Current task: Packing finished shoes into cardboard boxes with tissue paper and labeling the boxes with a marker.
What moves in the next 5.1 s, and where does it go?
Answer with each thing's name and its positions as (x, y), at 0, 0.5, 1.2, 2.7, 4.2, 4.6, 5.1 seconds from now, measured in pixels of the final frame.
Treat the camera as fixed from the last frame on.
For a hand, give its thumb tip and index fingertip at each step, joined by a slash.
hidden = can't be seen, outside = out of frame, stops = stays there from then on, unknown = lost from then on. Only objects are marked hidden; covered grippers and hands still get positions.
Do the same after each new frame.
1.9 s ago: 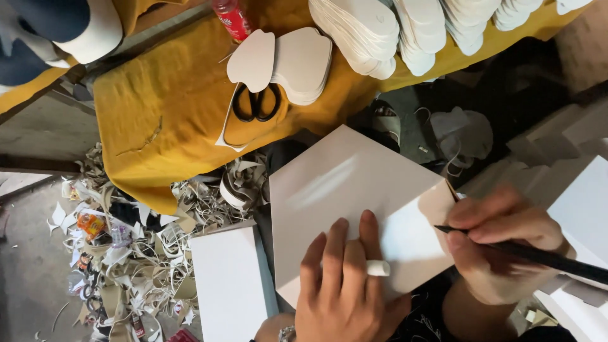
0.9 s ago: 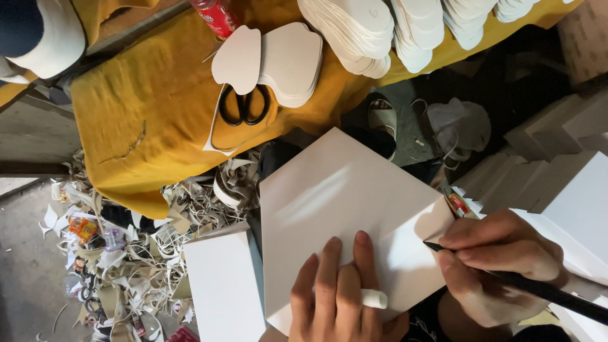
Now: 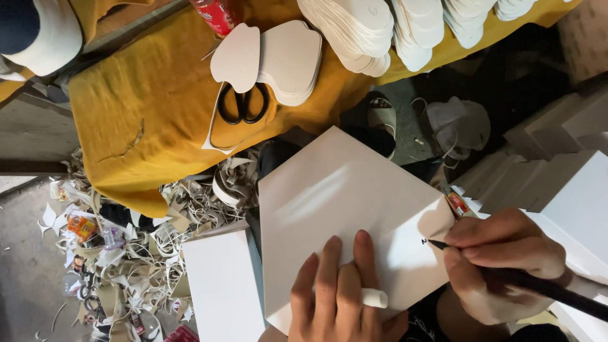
white cardboard shoe box: (350, 224) (350, 224) (350, 224) (355, 227) (377, 254) (408, 260) (411, 248)
black marker pen: (524, 279) (526, 281) (523, 277) (536, 259) (498, 330) (497, 339) (467, 285)
white marker cap: (374, 298) (376, 299) (374, 298) (376, 300) (423, 338) outside (267, 208)
left hand: (402, 310)/(362, 236) (407, 311)/(363, 236) (406, 312)/(362, 236) (413, 319)/(365, 238) (456, 337)/(410, 277) outside/(443, 338) (309, 207)/(286, 185)
right hand: (448, 244)/(478, 254) (451, 238)/(483, 255) (451, 241)/(483, 252) (471, 229)/(497, 238) (482, 282)/(471, 259) (485, 331)/(479, 274) (453, 285)/(468, 245)

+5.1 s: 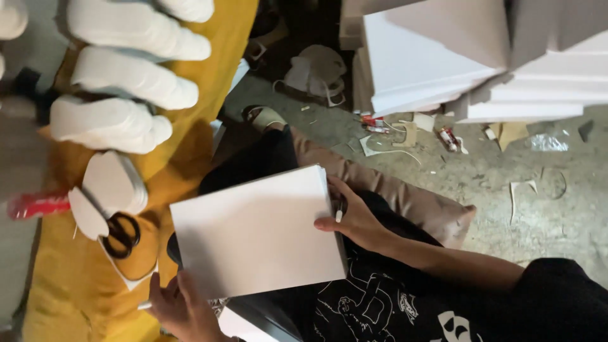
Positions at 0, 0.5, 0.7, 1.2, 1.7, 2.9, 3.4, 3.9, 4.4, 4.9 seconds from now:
white cardboard shoe box: (258, 233) (465, 166) (549, 177) (534, 171) (529, 163) (568, 143) stops
white cardboard shoe box: (434, 52) (434, 52) (434, 52) (434, 52) (434, 52) (434, 52) (425, 50) (417, 76) (456, 142) (554, 182)
black marker pen: (339, 208) hidden hidden hidden hidden (450, 80) (431, 88) hidden hidden hidden
white marker cap: (144, 306) (185, 214) (212, 157) (201, 157) (210, 167) (212, 173) (342, 79) hidden hidden hidden
left hand: (180, 273)/(155, 274) (204, 199)/(202, 189) (233, 161)/(230, 153) (222, 162)/(220, 152) (229, 170)/(230, 156) (234, 170)/(227, 158) (374, 78)/(358, 80) (381, 99)/(367, 105) (327, 98)/(330, 102) (322, 112)/(319, 119)
right hand: (316, 224)/(325, 177) (514, 195)/(506, 163) (587, 225)/(575, 198) (551, 193)/(559, 178) (538, 165)/(545, 161) (442, 55)/(467, 85) (428, 80)/(459, 90) (428, 97)/(441, 112) (499, 164)/(481, 159) (547, 208)/(526, 203)

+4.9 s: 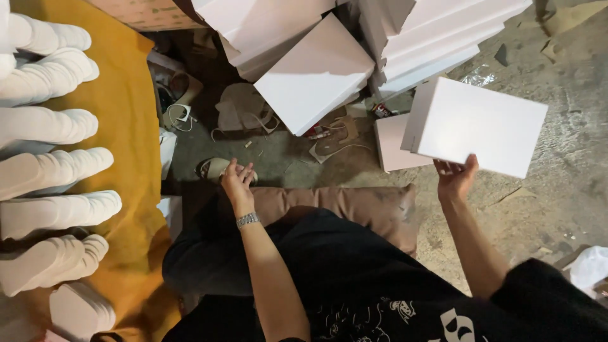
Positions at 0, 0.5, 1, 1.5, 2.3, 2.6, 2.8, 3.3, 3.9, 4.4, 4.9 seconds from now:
white cardboard shoe box: (477, 126) (435, 138) (440, 132) (427, 128) stops
white cardboard shoe box: (314, 74) (314, 74) (314, 74) (314, 74) (307, 88) (234, 120) (203, 204) (223, 316) outside stops
black marker pen: hidden hidden hidden (372, 134) (312, 153) (284, 162) (234, 203) (192, 296) outside outside outside
white marker cap: hidden hidden hidden (239, 169) (176, 295) outside outside outside outside outside hidden
left hand: (235, 160)/(238, 165) (238, 161)/(241, 165) (240, 160)/(237, 159) (244, 160)/(240, 154) (171, 313)/(166, 297) outside outside outside outside outside outside
right hand: (476, 156)/(461, 156) (437, 159)/(437, 163) (444, 146)/(435, 156) (367, 128)/(380, 120) (305, 118)/(319, 125) (267, 165)/(272, 150) (230, 216)/(243, 187) (200, 294)/(191, 277) outside outside (140, 322)/(144, 322)

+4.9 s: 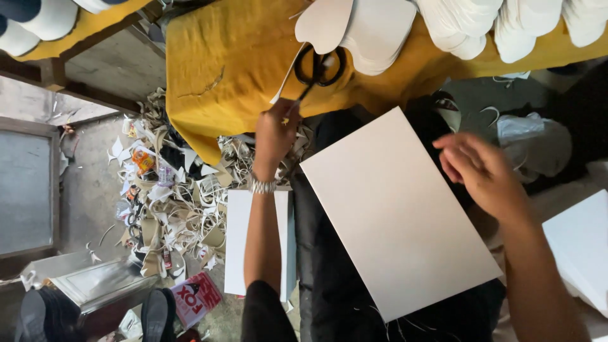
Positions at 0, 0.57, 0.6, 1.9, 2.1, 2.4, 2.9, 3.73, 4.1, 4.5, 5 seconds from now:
white cardboard shoe box: (400, 214) (398, 214) (398, 214) (426, 214) (428, 216) (433, 215) (424, 178) (419, 177) (419, 182) (420, 178) (424, 165)
black marker pen: (306, 92) (340, 68) (342, 67) (351, 70) (351, 70) (351, 70) hidden hidden hidden hidden hidden
beige and white sneaker: hidden hidden hidden hidden hidden hidden (403, 184) (400, 184) (410, 192) (414, 195) (439, 195)
left hand: (298, 106)/(298, 110) (354, 76)/(332, 68) (349, 77)/(330, 74) (344, 269)/(342, 226) (344, 279)/(337, 225) (313, 188)/(320, 177) (321, 111)/(321, 110) (348, 160)/(328, 129) (339, 158)/(329, 133) (341, 165)/(332, 137) (346, 158)/(343, 132)
right hand: (447, 155)/(434, 152) (473, 207)/(461, 190) (480, 212)/(465, 194) (524, 239)/(507, 218) (529, 246)/(507, 220) (573, 177)/(553, 156) (526, 93)/(523, 75) (448, 191)/(458, 164) (446, 194)/(459, 164) (447, 194)/(463, 170) (515, 203)/(537, 176)

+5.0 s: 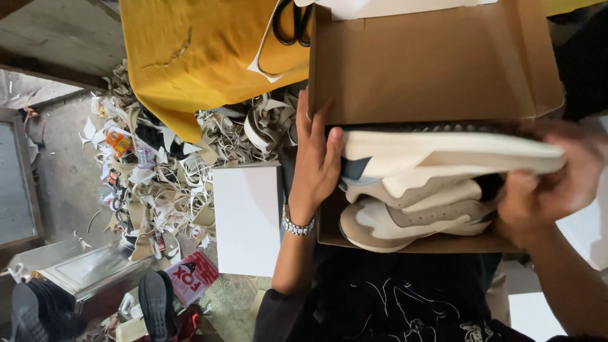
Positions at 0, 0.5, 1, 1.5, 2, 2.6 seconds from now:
beige and white sneaker: (442, 166) (447, 171) (372, 119) (372, 124) stops
left hand: (337, 130)/(332, 99) (305, 216)/(337, 132) (303, 192)/(279, 139) (319, 194)/(287, 145) stops
right hand: (525, 170)/(550, 139) (573, 147)/(576, 132) (425, 200)/(430, 152) (391, 202)/(388, 159) (408, 194)/(404, 164) (443, 189)/(439, 199)

